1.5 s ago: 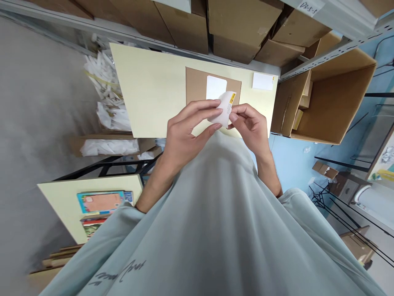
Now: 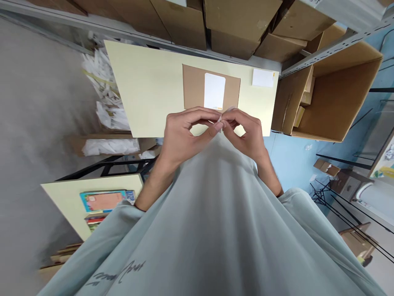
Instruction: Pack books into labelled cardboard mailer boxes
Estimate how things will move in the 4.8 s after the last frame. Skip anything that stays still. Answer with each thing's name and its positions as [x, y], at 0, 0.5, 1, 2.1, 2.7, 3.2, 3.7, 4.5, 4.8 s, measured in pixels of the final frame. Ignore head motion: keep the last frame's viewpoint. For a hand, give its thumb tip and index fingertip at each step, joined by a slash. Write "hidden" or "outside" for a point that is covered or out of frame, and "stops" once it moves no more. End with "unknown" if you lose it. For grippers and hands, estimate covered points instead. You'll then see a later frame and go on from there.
white shipping label: [222, 118] [230, 109] [212, 115] [71, 146] [153, 106] [214, 100] [226, 113] [216, 89] [216, 92]
translucent label backing paper: hidden hidden [232, 107] outside hidden hidden hidden hidden hidden
left hand: [224, 124]/[222, 122] [216, 119]/[218, 121] [198, 118]/[198, 118] [42, 153]/[56, 157] [141, 107]/[141, 114] [214, 106]/[208, 116] [221, 102]/[214, 107] [207, 85]/[204, 85] [208, 88]/[206, 88]
right hand: [216, 123]/[217, 126] [214, 122]/[217, 126] [221, 118]/[222, 122] outside [165, 115]/[166, 117] [224, 115]/[223, 116] [239, 112]/[241, 116] [221, 86]/[230, 88] [221, 87]/[228, 91]

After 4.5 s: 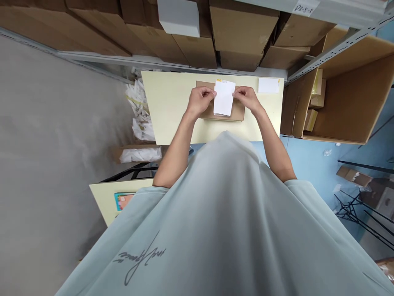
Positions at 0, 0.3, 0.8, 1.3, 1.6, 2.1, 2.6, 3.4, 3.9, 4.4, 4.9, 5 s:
taped cardboard mailer box: [220, 102] [220, 102] [220, 102] [220, 102] [220, 102] [220, 102] [220, 102] [220, 102] [220, 102] [219, 112] [217, 113] [216, 114]
left hand: [216, 95]/[213, 95] [217, 97]/[215, 98] [215, 98]/[216, 99] [215, 100]/[216, 101] [219, 105]/[216, 101] [220, 99]/[215, 99] [217, 89]/[211, 96] [224, 105]/[219, 88] [207, 122]/[190, 104] [193, 108]/[194, 106] stops
right hand: [228, 94]/[236, 95] [228, 96]/[235, 98] [228, 96]/[233, 99] [231, 98]/[233, 100] [232, 98]/[233, 100] [229, 96]/[233, 99] [231, 89]/[232, 97] [226, 107]/[228, 95] [233, 125]/[241, 116] [242, 115]/[242, 115] stops

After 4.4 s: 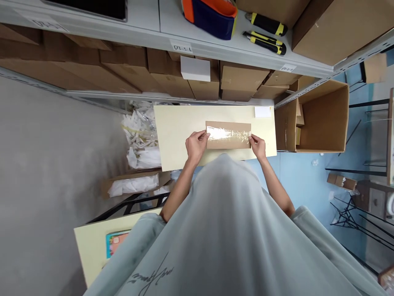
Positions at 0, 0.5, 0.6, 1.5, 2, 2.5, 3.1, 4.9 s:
taped cardboard mailer box: [228, 136] [226, 137] [224, 138] [278, 132] [309, 135] [314, 108] [306, 113] [306, 113]
left hand: [208, 135]/[207, 132] [207, 135]/[206, 133] [206, 135]/[205, 134] [304, 126]/[297, 119] [332, 128]/[331, 119] [329, 107]/[329, 102] [314, 131]/[311, 130] [130, 255]/[123, 252]

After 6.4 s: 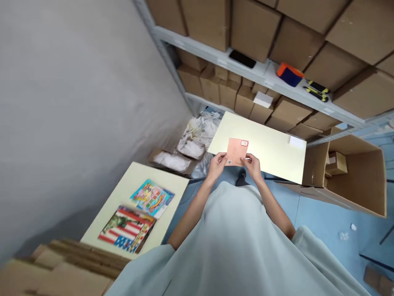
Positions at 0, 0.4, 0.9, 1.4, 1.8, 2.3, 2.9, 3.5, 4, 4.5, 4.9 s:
small pink paperback book: [236, 152] [273, 136] [284, 126] [283, 128] [277, 125] [286, 125] [282, 126] [291, 125] [286, 128] [281, 128] [281, 126]
left hand: [229, 155]/[228, 156] [271, 138]/[264, 139] [285, 136]/[284, 132] [279, 130]/[271, 135] [277, 128]/[269, 132] [284, 135]/[281, 131] [281, 128]/[271, 132] [288, 135]/[286, 135] [279, 129]/[271, 134] [273, 130]/[267, 132] [278, 128]/[273, 133]
right hand: [241, 157]/[241, 156] [278, 139]/[275, 139] [286, 129]/[278, 130] [293, 129]/[281, 130] [294, 130]/[288, 127] [293, 127]/[286, 129] [290, 134]/[284, 134] [290, 130]/[284, 131] [294, 130]/[286, 132] [292, 130]/[283, 132] [287, 125]/[276, 130]

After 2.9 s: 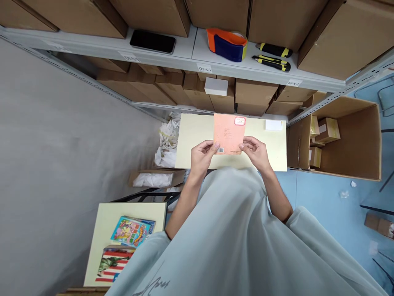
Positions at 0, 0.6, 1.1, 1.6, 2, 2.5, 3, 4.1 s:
small pink paperback book: [229, 134] [236, 133] [231, 138] [226, 140] [225, 136] [225, 128] [225, 127] [239, 133]
left hand: [221, 143]/[219, 144] [233, 150]/[235, 146] [218, 146]/[219, 147] [214, 147]/[215, 144] [218, 144]/[223, 144] [213, 138]/[218, 134] [215, 136]/[218, 132] [229, 144]/[227, 141]
right hand: [239, 145]/[239, 139] [231, 145]/[232, 140] [237, 144]/[235, 140] [233, 146]/[231, 143] [229, 136]/[223, 141] [247, 131]/[242, 134] [248, 131]/[245, 134] [251, 133]/[246, 136]

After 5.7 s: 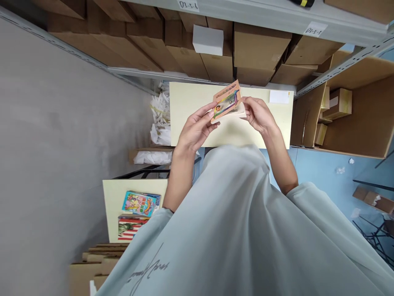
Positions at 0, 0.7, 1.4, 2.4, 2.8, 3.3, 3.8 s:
small pink paperback book: [226, 101] [224, 113] [221, 117] [221, 119] [218, 111] stops
left hand: [217, 111]/[216, 104] [212, 110]/[211, 108] [232, 148]/[206, 89] [236, 140]/[219, 90] [227, 142]/[215, 88] [226, 124]/[222, 89] [226, 125]/[221, 89]
right hand: [236, 86]/[237, 99] [237, 95]/[232, 109] [224, 119]/[223, 116] [212, 113]/[215, 107] [209, 109]/[217, 104] [214, 104]/[221, 101] [215, 104]/[219, 102]

